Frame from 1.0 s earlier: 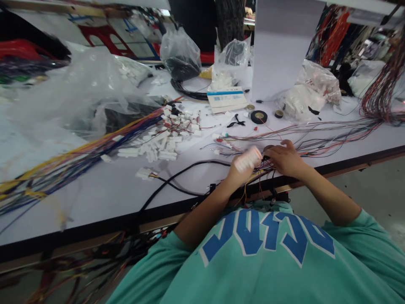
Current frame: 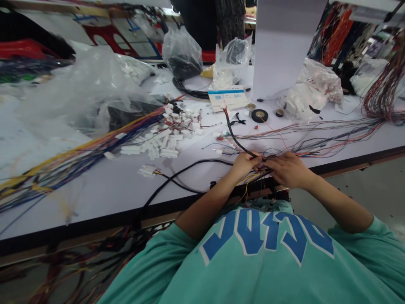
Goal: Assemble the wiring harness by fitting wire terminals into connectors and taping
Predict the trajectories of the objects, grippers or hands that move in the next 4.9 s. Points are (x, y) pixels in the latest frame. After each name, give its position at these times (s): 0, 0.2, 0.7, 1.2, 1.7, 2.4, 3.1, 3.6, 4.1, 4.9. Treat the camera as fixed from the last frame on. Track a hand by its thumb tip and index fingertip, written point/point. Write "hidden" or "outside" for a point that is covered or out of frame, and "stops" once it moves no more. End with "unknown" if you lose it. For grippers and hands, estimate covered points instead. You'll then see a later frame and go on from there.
multicolored wiring harness with white connectors: (256, 157) (257, 158) (271, 165) (265, 154) (259, 155) (259, 161) (259, 158) (259, 160) (272, 164) (264, 156)
black electrical tape roll: (268, 162) (268, 151) (265, 159) (261, 166) (262, 160) (264, 153) (264, 151) (262, 151) (261, 157) (258, 167)
right hand: (269, 171)/(263, 166) (269, 157)/(264, 155) (263, 160)/(259, 158) (271, 164)/(266, 159) (266, 172)/(264, 170) (265, 158)/(259, 159) (265, 157)/(260, 157) (264, 156)/(259, 156) (262, 157)/(261, 159) (265, 158)/(266, 146)

